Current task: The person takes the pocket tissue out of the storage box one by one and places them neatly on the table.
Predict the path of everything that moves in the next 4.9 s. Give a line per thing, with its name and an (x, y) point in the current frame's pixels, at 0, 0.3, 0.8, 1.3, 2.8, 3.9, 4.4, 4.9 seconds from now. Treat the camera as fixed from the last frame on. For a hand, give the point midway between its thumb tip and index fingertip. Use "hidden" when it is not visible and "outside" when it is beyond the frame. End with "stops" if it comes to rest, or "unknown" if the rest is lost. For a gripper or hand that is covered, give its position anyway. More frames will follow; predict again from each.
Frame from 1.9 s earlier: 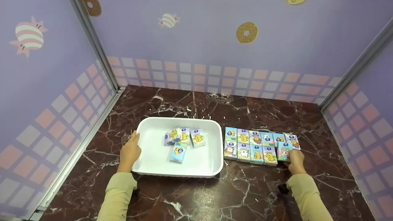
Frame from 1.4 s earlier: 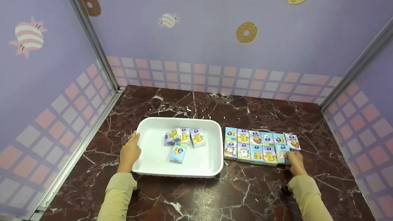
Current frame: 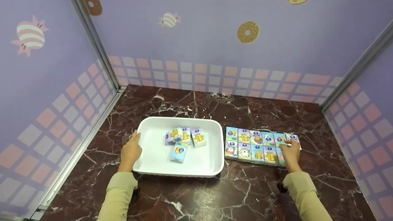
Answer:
right hand: (280, 141) (262, 134) (233, 130) (211, 126) (200, 132) (187, 133) (185, 142) (187, 136)

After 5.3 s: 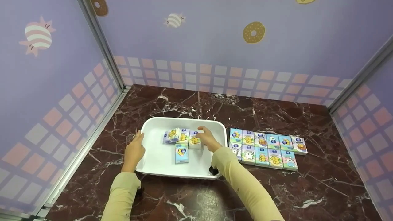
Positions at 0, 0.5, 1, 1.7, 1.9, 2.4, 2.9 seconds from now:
right hand: (194, 130) (187, 140) (193, 142) (198, 136) (199, 135) (199, 133) (201, 129)

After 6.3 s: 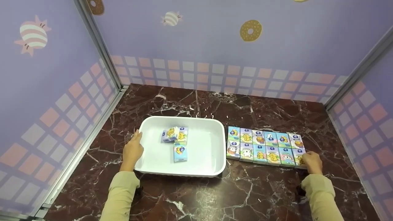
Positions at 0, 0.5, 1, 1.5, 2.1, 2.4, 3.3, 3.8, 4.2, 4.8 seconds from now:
right hand: (303, 152) (302, 154) (297, 141) (277, 129) (237, 124) (213, 128) (183, 137) (176, 143) (171, 147) (179, 150)

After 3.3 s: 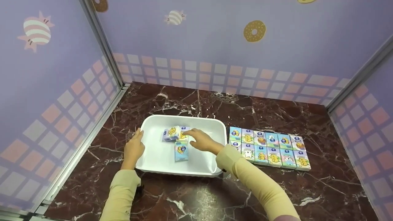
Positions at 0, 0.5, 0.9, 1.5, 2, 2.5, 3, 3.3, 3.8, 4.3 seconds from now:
blue tissue pack: (181, 151) (181, 151) (181, 151) (182, 153) (182, 150) (183, 136) (191, 131) (199, 128) (211, 130) (228, 136)
right hand: (184, 136) (178, 142) (172, 147) (181, 149) (181, 147) (182, 133) (186, 127) (193, 124) (211, 123) (229, 130)

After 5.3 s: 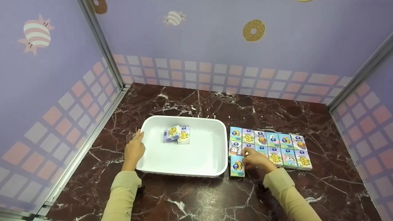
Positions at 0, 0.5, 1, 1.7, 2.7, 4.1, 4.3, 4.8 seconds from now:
right hand: (242, 158) (240, 161) (237, 174) (237, 172) (213, 145) (178, 140) (176, 140) (174, 146)

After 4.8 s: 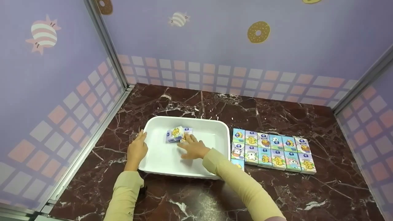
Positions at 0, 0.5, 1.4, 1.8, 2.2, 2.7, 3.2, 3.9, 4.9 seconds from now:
purple tissue pack with yellow cartoon: (187, 136) (189, 136) (194, 137) (195, 138) (194, 139) (192, 140) (198, 132) (216, 124) (247, 149)
right hand: (177, 147) (180, 145) (192, 135) (195, 139) (195, 139) (196, 137) (204, 131) (220, 118) (249, 150)

